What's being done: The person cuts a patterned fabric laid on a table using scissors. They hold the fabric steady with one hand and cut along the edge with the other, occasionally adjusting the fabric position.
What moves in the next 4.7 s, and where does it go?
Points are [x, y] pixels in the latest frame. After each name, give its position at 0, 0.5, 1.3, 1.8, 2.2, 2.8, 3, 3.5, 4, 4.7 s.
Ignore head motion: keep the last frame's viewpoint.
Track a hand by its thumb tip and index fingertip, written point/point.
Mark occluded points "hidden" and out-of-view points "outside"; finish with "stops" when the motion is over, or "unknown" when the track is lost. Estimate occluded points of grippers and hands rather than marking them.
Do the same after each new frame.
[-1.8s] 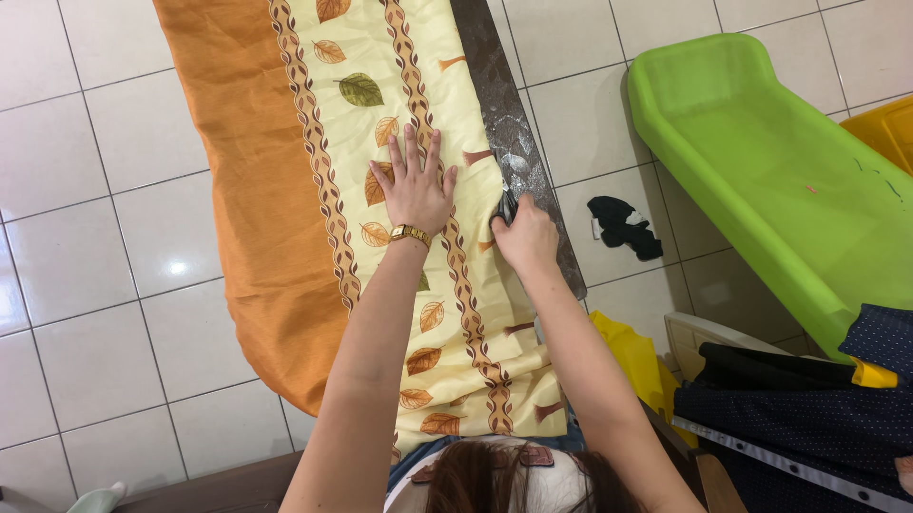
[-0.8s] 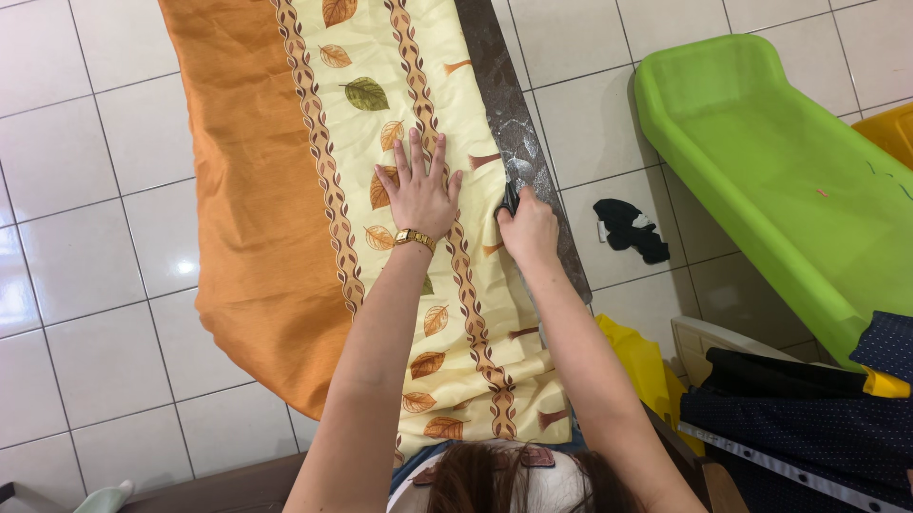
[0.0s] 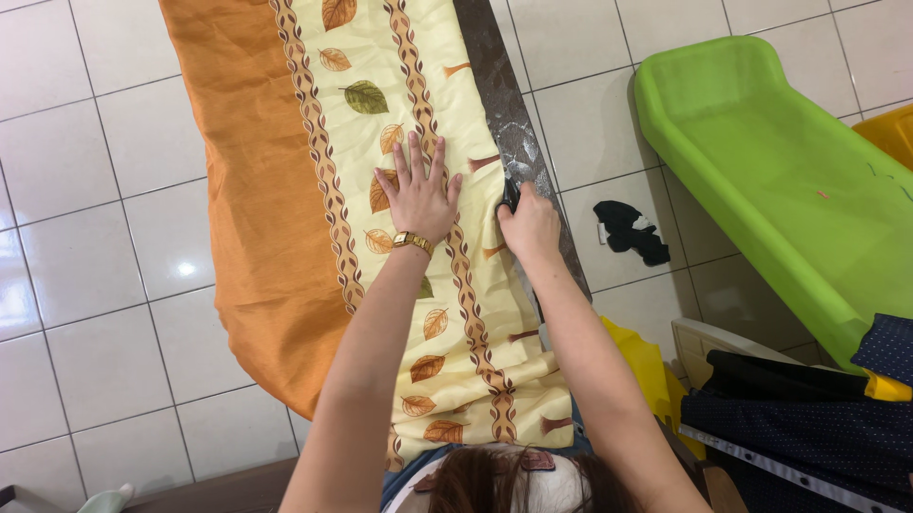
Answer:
black-handled scissors: [509, 190] [503, 188] [506, 188] [500, 176] [504, 181] [501, 169] [502, 169] [499, 161] [522, 190] [511, 251]
left hand: [457, 177]/[439, 138] [445, 152]/[424, 114] [446, 149]/[426, 112] [445, 150]/[425, 112] [445, 150]/[425, 112] [445, 149]/[425, 112] [445, 150]/[425, 112] [446, 150]/[425, 112] [447, 154]/[426, 112] [284, 332]/[252, 327]
right hand: [504, 207]/[523, 198] [496, 208]/[518, 200] [499, 204]/[519, 197] [496, 194]/[518, 188] [498, 198]/[517, 191] [496, 186]/[515, 179] [497, 185]/[514, 179] [495, 178]/[514, 171] [522, 205]/[534, 189] [499, 274]/[522, 258]

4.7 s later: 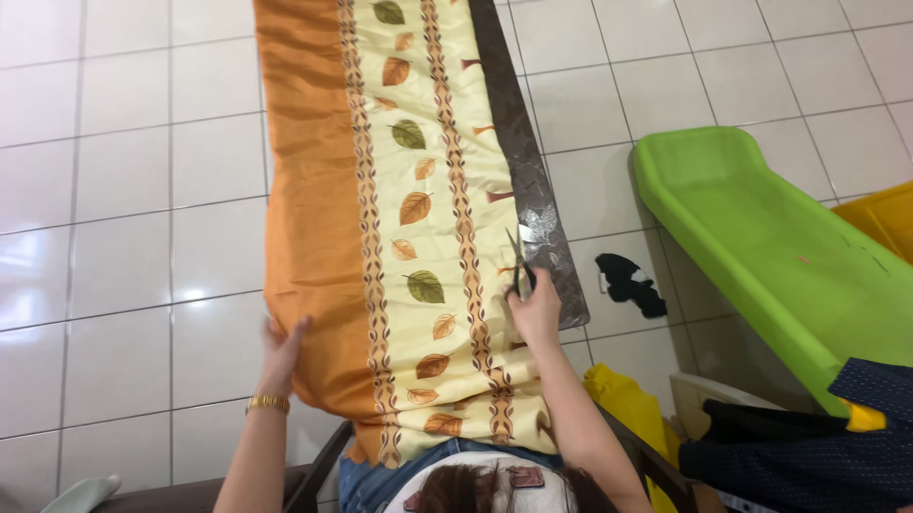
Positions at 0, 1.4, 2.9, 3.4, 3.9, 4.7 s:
orange and cream leaf-patterned fabric: [392, 228] [377, 242] [388, 172] [390, 207] [404, 204] [394, 172]
black-handled scissors: [519, 266] [536, 369] hidden [464, 171] [394, 240] [390, 295]
left hand: [305, 319]/[275, 314] [455, 180]/[442, 150] [463, 182]/[461, 158] [461, 201]/[454, 168] [342, 122]/[345, 114] [269, 28]/[265, 28]
right hand: [507, 287]/[529, 274] [551, 395]/[552, 370] unknown

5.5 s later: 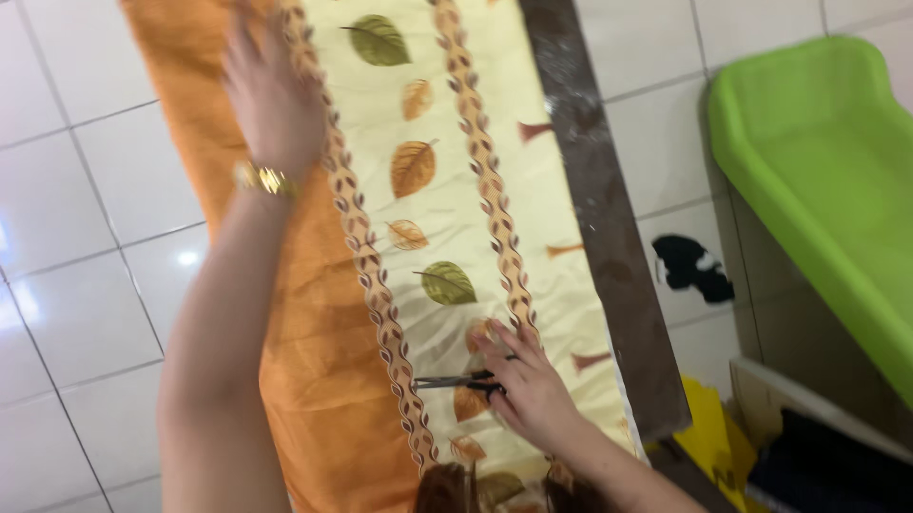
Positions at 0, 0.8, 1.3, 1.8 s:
orange and cream leaf-patterned fabric: [399, 264] [420, 293] [422, 306] [411, 292]
black-handled scissors: [465, 382] [664, 414] [632, 423] [647, 394]
left hand: [300, 83]/[271, 33] [493, 268]/[479, 226] [502, 247]/[476, 203] [509, 249]/[486, 204]
right hand: [494, 393]/[483, 360] [624, 421]/[645, 412] [608, 443]/[619, 434] [629, 421]/[648, 393]

